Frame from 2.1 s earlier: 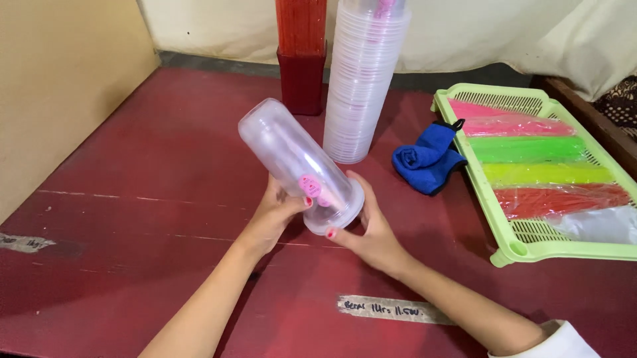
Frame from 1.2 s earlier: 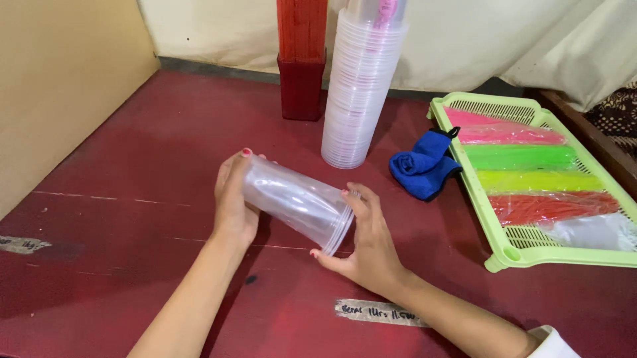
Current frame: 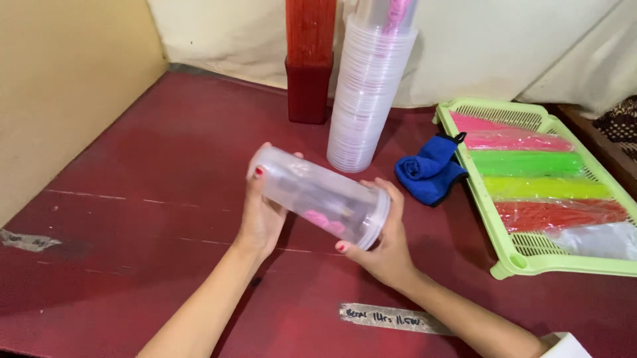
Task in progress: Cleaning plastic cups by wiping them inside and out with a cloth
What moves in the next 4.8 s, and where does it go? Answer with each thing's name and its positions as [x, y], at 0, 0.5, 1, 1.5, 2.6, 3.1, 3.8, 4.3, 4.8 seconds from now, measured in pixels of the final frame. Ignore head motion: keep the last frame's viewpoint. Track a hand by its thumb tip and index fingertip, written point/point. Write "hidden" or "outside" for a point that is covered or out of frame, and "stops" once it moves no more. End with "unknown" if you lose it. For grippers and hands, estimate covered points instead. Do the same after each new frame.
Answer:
short stack of clear plastic cups: [320, 196] [309, 196] [326, 194] [304, 174] [277, 150] stops
left hand: [258, 165]/[268, 145] [320, 207]/[292, 150] [324, 195]/[281, 130] [320, 187]/[266, 139] [371, 120]/[322, 74] [408, 54]/[350, 11] [407, 65]/[364, 24] [413, 63]/[359, 23] [414, 60]/[369, 27]
right hand: [336, 246]/[379, 180] [323, 259]/[340, 201] [320, 248]/[352, 175] [327, 255]/[322, 202] [392, 159]/[395, 136] outside outside outside outside

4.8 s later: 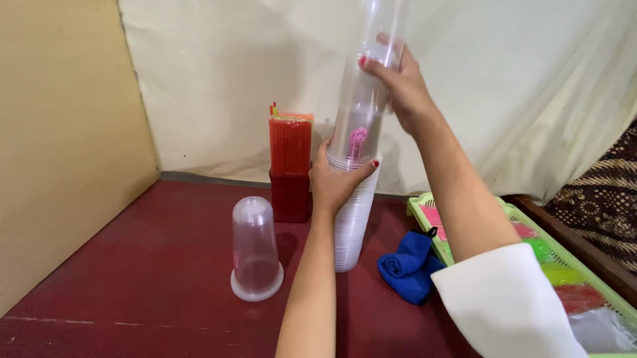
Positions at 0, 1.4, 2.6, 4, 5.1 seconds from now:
single clear plastic cup: [382, 25] [329, 304] [299, 351] [268, 304] [268, 304]
blue cloth with black trim: [409, 266] [409, 266] [408, 294] outside outside
left hand: [373, 164]/[335, 138] [336, 315]/[314, 280] [293, 308]/[302, 308] outside/[382, 322] [348, 341]/[343, 328]
right hand: [363, 61]/[375, 38] [367, 343]/[358, 298] [403, 321]/[396, 275] outside/[389, 347] [400, 357]/[399, 334]

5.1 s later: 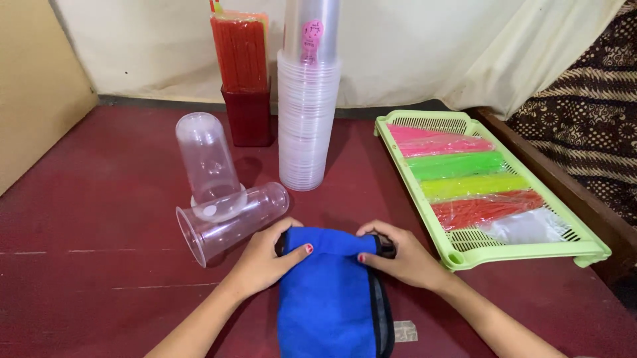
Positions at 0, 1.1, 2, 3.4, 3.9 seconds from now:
blue cloth with black trim: [332, 293] [337, 290] [341, 297] [339, 285] [339, 276]
left hand: [311, 248]/[307, 238] [310, 269]/[304, 239] [311, 285]/[294, 261] [310, 299]/[303, 275] [312, 308]/[316, 282]
right hand: [358, 258]/[358, 240] [372, 265]/[367, 228] [377, 266]/[378, 273] [378, 285]/[370, 264] [378, 281]/[378, 272]

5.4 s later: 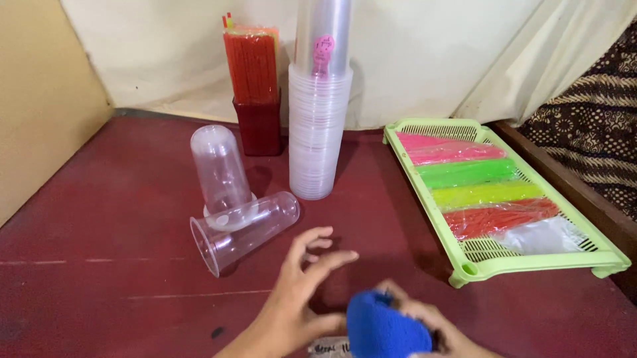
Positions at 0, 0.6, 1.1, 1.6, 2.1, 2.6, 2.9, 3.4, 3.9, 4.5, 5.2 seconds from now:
single clear plastic cup: [246, 231] [246, 231] [246, 231] [252, 228] [281, 222] [287, 226] [319, 259] [325, 258] [310, 257] [323, 265] [295, 233]
blue cloth with black trim: [384, 328] [368, 320] [355, 299] [352, 297] [355, 297] [368, 291] [339, 276] [327, 256] [317, 256] [333, 264] [363, 242]
left hand: [359, 324]/[353, 259] outside/[371, 288] [365, 329]/[343, 271] [271, 262]/[254, 212] [285, 247]/[257, 203] [291, 231]/[297, 220] [334, 271]/[324, 253] [260, 231]/[305, 218] [264, 219]/[269, 211] [279, 226]/[282, 217] [241, 208]/[249, 205]
right hand: [415, 357]/[397, 312] outside/[367, 286] [373, 326]/[363, 269] [367, 331]/[363, 279] [371, 329]/[365, 279] [382, 316]/[387, 284] [374, 297]/[349, 276] [357, 289]/[347, 267] [352, 296]/[342, 273] [355, 300]/[338, 286] [393, 282]/[400, 257]

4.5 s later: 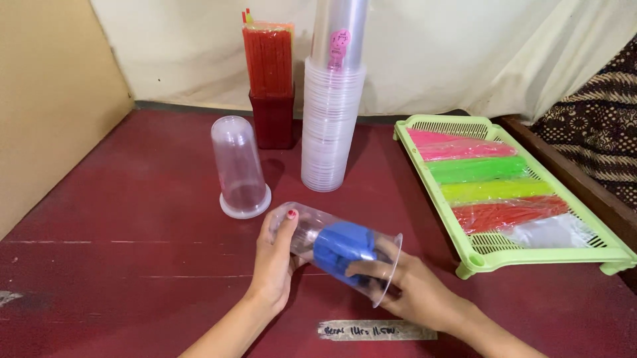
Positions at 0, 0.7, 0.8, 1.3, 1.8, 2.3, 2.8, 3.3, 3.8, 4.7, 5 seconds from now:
single clear plastic cup: [336, 251] [310, 220] [313, 223] [361, 258] [356, 263] [371, 278] [354, 295] [366, 279] [331, 286] [318, 280] [341, 265]
blue cloth with black trim: [344, 252] [375, 230] [372, 236] [333, 247] [328, 247] [339, 250] [330, 279] [343, 252] [311, 255] [285, 241] [317, 232]
left hand: [293, 213]/[296, 205] [259, 195]/[265, 193] [264, 196]/[268, 190] [300, 220]/[316, 213] [300, 215]/[319, 213] [321, 250]/[337, 219] [326, 240]/[331, 232] [300, 243]/[332, 203] [314, 236]/[306, 214] [304, 236]/[289, 216] [290, 239]/[304, 202]
right hand: [366, 286]/[349, 272] [404, 268]/[410, 245] [397, 266]/[406, 245] [358, 279]/[359, 253] [354, 282]/[341, 259] [355, 295]/[347, 269] [337, 327]/[347, 268] [326, 273]/[338, 235] [329, 313]/[334, 257] [319, 265]/[314, 248] [330, 279]/[326, 248]

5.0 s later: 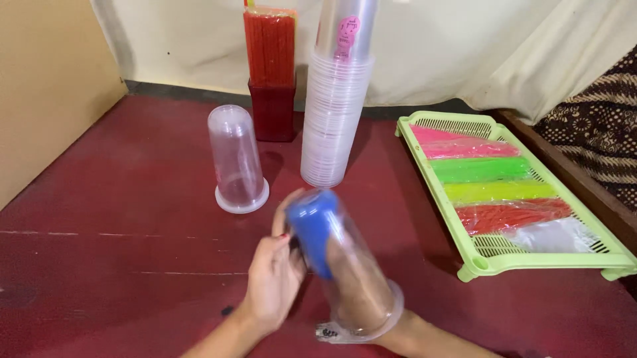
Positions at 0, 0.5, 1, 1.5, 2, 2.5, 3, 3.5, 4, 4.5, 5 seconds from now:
single clear plastic cup: [341, 265] [334, 279] [328, 272] [344, 261] [340, 270] [338, 259] [319, 236] [335, 244] [329, 259] [310, 239] [333, 237]
blue cloth with black trim: [316, 229] [296, 232] [306, 253] [307, 230] [304, 235] [304, 224] [300, 233] [303, 216] [302, 235] [293, 234] [307, 227]
left hand: [288, 236]/[303, 197] [313, 232]/[315, 225] [301, 216]/[324, 211] [288, 216]/[309, 202] [312, 235]/[316, 199] [298, 218]/[309, 196] [265, 188]/[278, 173] [278, 204]/[289, 190] [280, 202]/[316, 205] [249, 197]/[271, 190] [273, 205]/[281, 182]
right hand: [327, 278]/[325, 246] [317, 275]/[304, 250] [321, 286]/[317, 235] [338, 270]/[321, 234] [325, 267]/[327, 241] [327, 265]/[315, 234] [328, 292]/[310, 243] [337, 260]/[315, 239] [323, 291]/[310, 245] [337, 298]/[317, 237] [340, 278]/[332, 227]

